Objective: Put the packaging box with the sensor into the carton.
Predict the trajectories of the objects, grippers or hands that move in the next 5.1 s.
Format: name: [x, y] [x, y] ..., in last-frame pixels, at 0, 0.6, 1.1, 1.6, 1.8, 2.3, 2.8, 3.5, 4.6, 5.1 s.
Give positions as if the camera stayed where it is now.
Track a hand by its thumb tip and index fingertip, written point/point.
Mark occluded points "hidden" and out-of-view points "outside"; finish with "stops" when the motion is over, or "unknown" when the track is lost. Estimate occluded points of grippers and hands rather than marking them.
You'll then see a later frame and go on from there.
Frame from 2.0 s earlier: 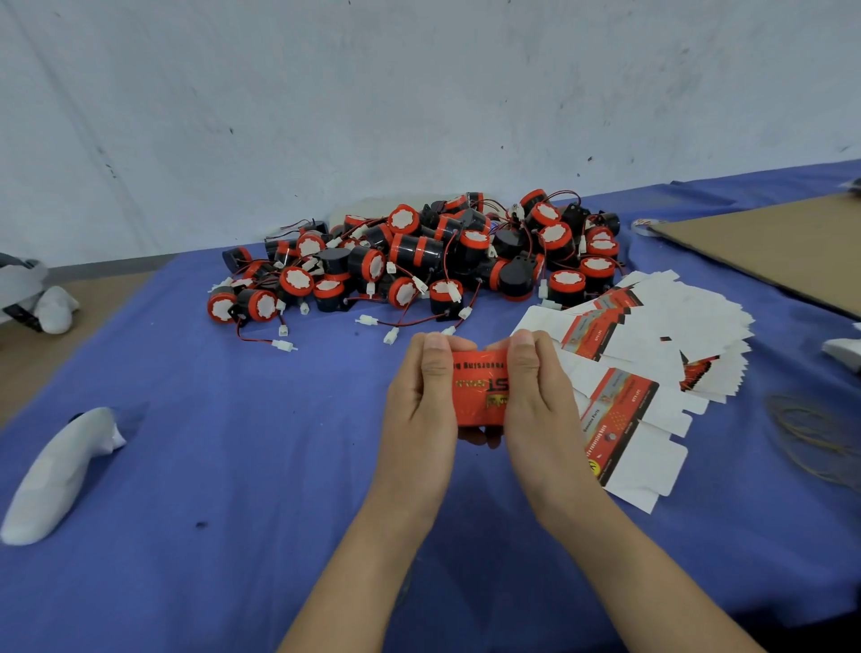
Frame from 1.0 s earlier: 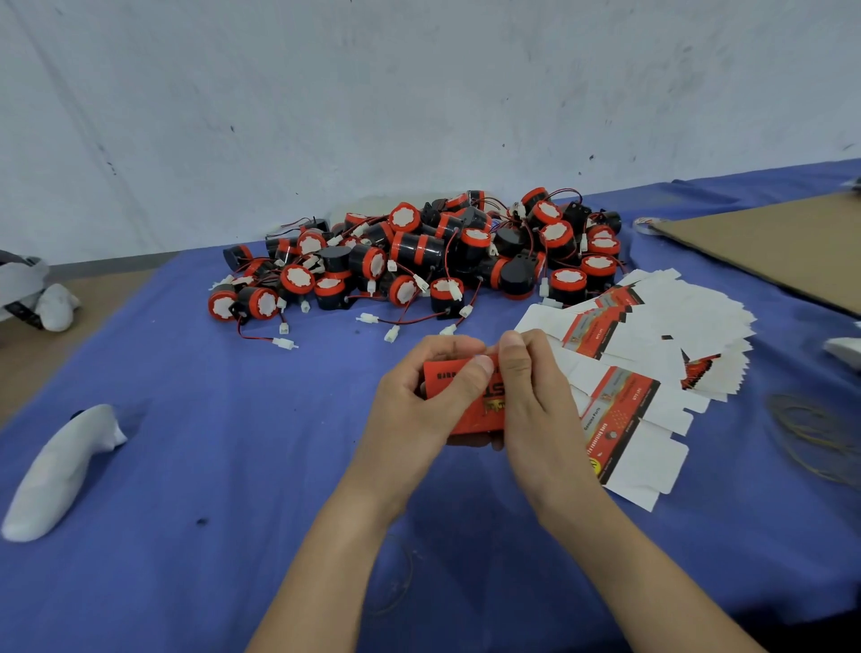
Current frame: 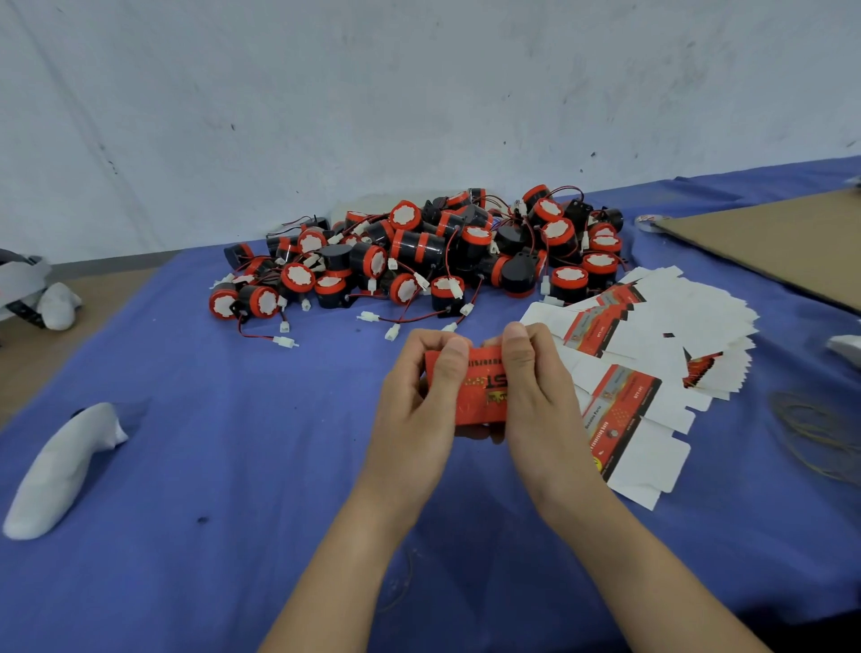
closed red packaging box: [478, 385] [480, 385] [481, 381] [489, 372] [490, 370] [492, 370] [488, 368] [488, 374] [481, 381] [485, 382]
left hand: [464, 340]/[474, 358] [445, 335]/[477, 350] [469, 340]/[474, 340] [476, 342]/[479, 321] [480, 346]/[485, 330] [483, 346]/[494, 327] [470, 337]/[467, 319] [456, 341]/[467, 340] [447, 344]/[461, 348] [467, 342]/[476, 343]
right hand: [513, 325]/[489, 360] [520, 327]/[485, 354] [515, 322]/[484, 342] [524, 320]/[489, 330] [525, 320]/[494, 327] [525, 343]/[499, 326] [530, 317]/[488, 328] [542, 322]/[495, 338] [533, 329]/[493, 351] [528, 318]/[486, 346]

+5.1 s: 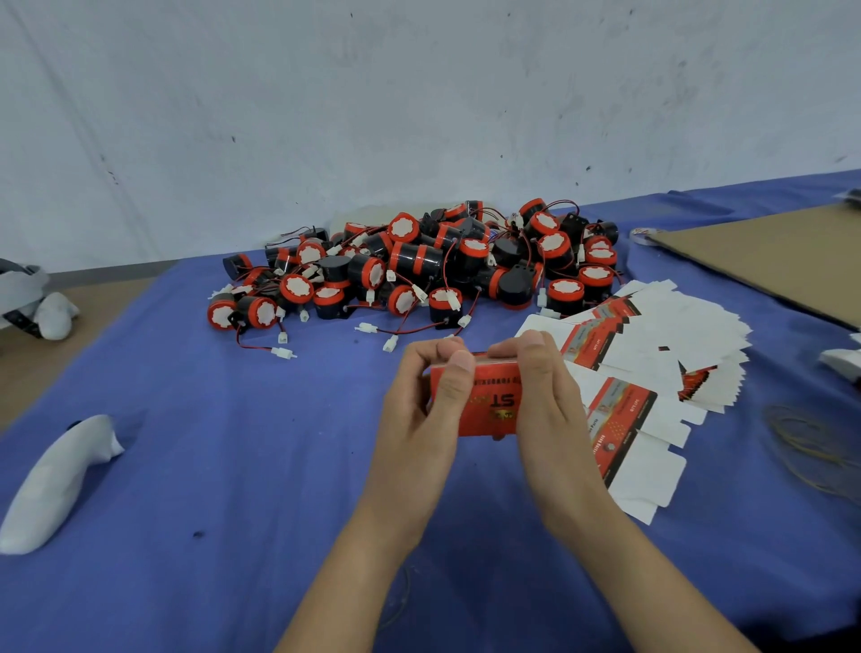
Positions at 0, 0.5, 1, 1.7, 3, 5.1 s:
left hand: [465, 358]/[473, 358] [469, 355]/[478, 368] [470, 356]/[478, 369] [482, 365]/[478, 363] [420, 345]/[468, 358] unknown
right hand: [525, 333]/[483, 361] [500, 342]/[479, 366] stops

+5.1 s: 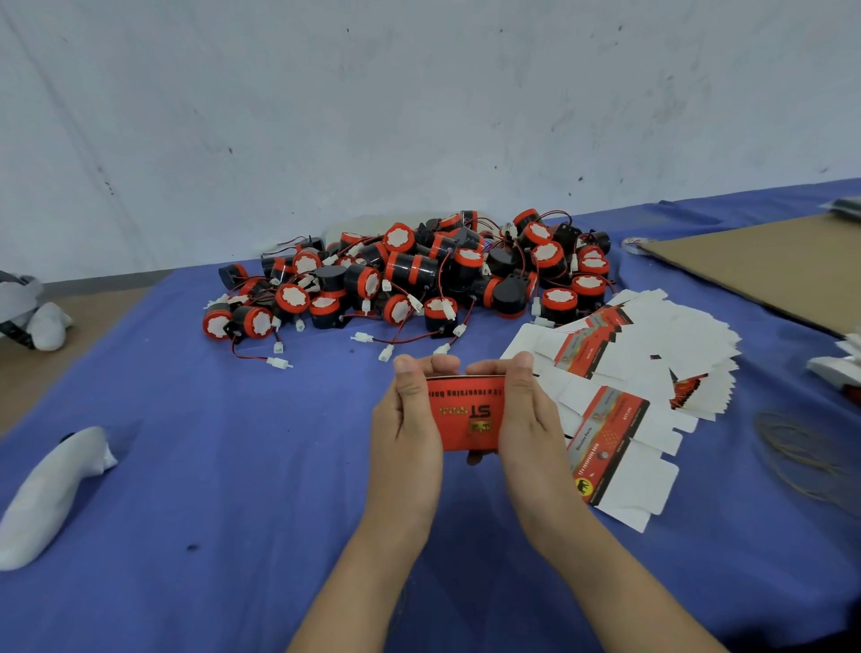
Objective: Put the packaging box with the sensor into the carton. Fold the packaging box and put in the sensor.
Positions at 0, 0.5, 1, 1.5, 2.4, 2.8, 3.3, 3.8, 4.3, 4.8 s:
red and white folding packaging box: [605, 443] [605, 443] [605, 443] [605, 443] [564, 396] [465, 369] [475, 367] [481, 365] [508, 365] [539, 386]

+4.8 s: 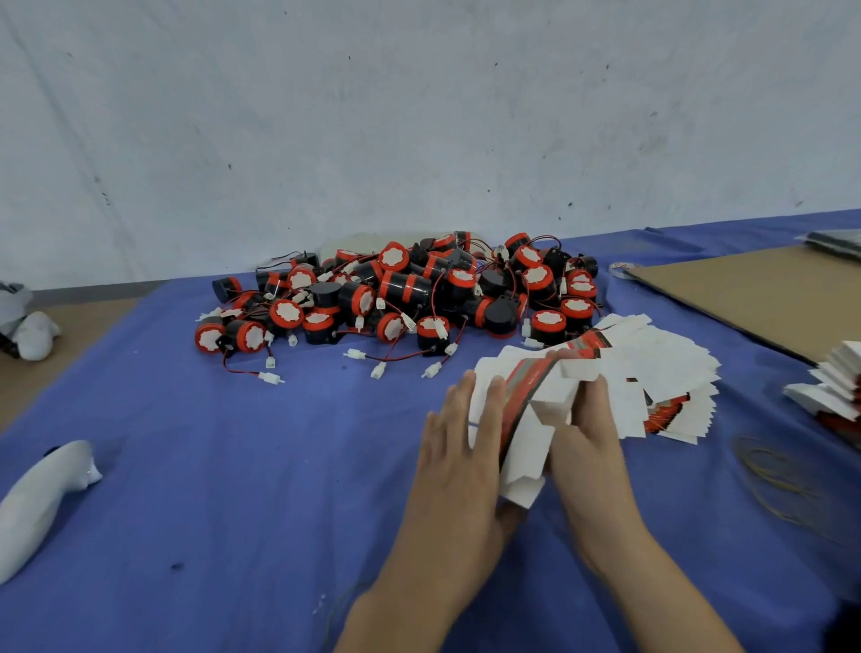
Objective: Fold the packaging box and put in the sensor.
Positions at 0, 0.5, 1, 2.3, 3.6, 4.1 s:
red and white folding packaging box: [527, 408] [493, 402] [465, 413] [469, 418] [476, 423] [484, 423]
left hand: [534, 476]/[505, 374] [516, 443]/[439, 336] [441, 377]/[445, 370] [441, 378]/[476, 356] [449, 392]/[498, 376] [463, 394]/[503, 378]
right hand: [536, 412]/[540, 364] [522, 387]/[510, 352] [518, 389]/[518, 355] [479, 409]/[489, 346] [488, 400]/[469, 376] [492, 406]/[475, 386]

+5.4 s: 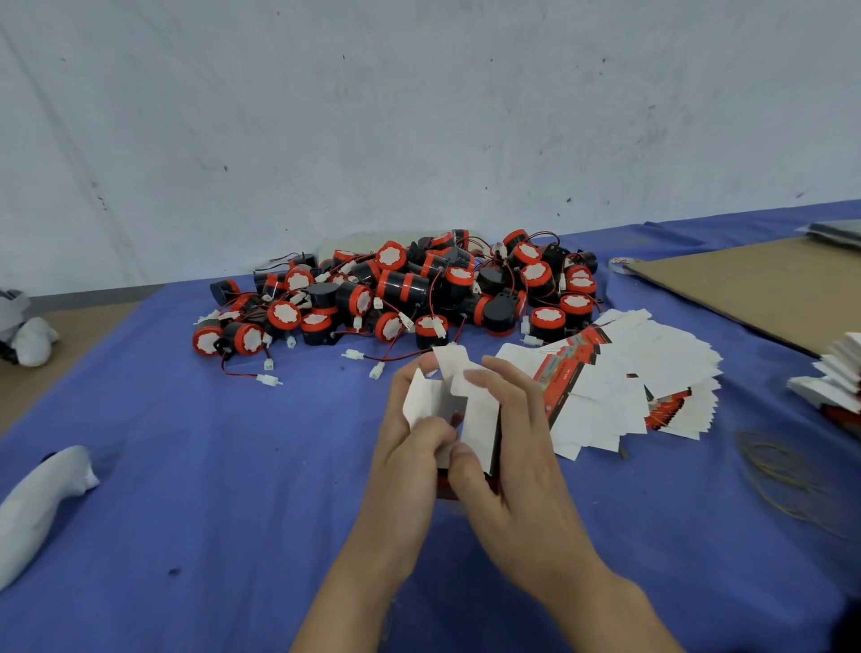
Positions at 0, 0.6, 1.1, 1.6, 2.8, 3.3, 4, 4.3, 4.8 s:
red and white folding packaging box: [459, 428] [460, 441] [468, 432] [480, 435] [483, 432] [481, 436] [474, 446] [471, 445] [470, 430]
left hand: [449, 436]/[459, 360] [452, 427]/[458, 414] [418, 363]/[476, 349] [460, 382]/[484, 359] [474, 399]/[474, 371] [471, 413]/[467, 375] [470, 413]/[471, 368] [472, 415]/[470, 361] [447, 411]/[456, 356]
right hand: [456, 441]/[459, 371] [465, 432]/[454, 395] [489, 424]/[477, 392] [499, 425]/[483, 390] [474, 434]/[461, 388] [455, 464]/[481, 350] [424, 516]/[463, 355] [423, 515]/[461, 356] [449, 491]/[484, 351]

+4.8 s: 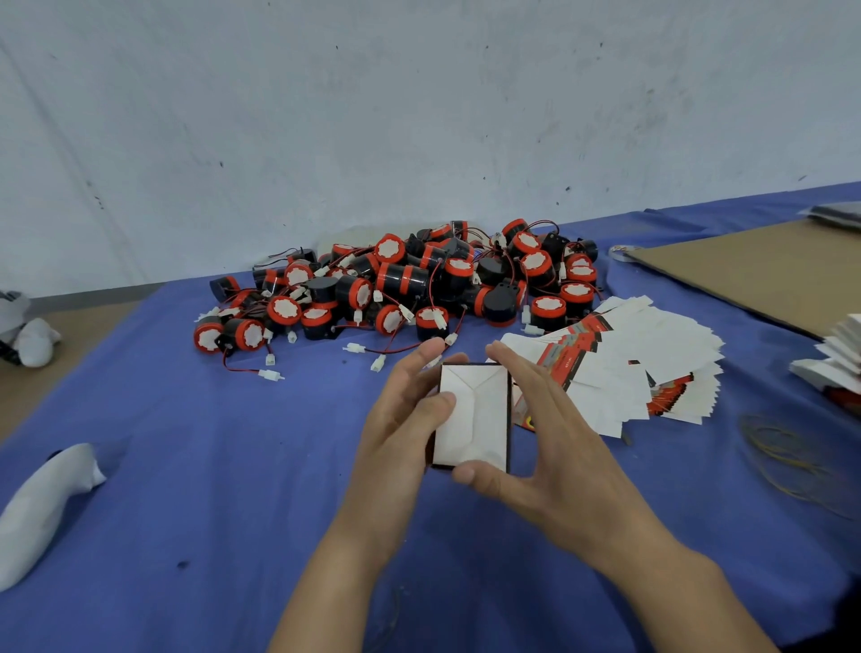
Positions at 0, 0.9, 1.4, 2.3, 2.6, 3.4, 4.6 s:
red and white folding packaging box: [472, 417] [469, 418] [463, 430] [449, 408] [445, 423] [465, 422] [465, 422]
left hand: [448, 400]/[456, 345] [437, 383]/[435, 347] [431, 384]/[446, 346] [493, 435]/[471, 353] [469, 471]/[499, 390] [369, 394]/[374, 361] [324, 128]/[337, 122]
right hand: [452, 478]/[484, 339] [452, 503]/[484, 350] [448, 509]/[477, 351] [448, 486]/[477, 367] [458, 478]/[464, 402] [487, 385]/[502, 326] [594, 312]/[596, 292]

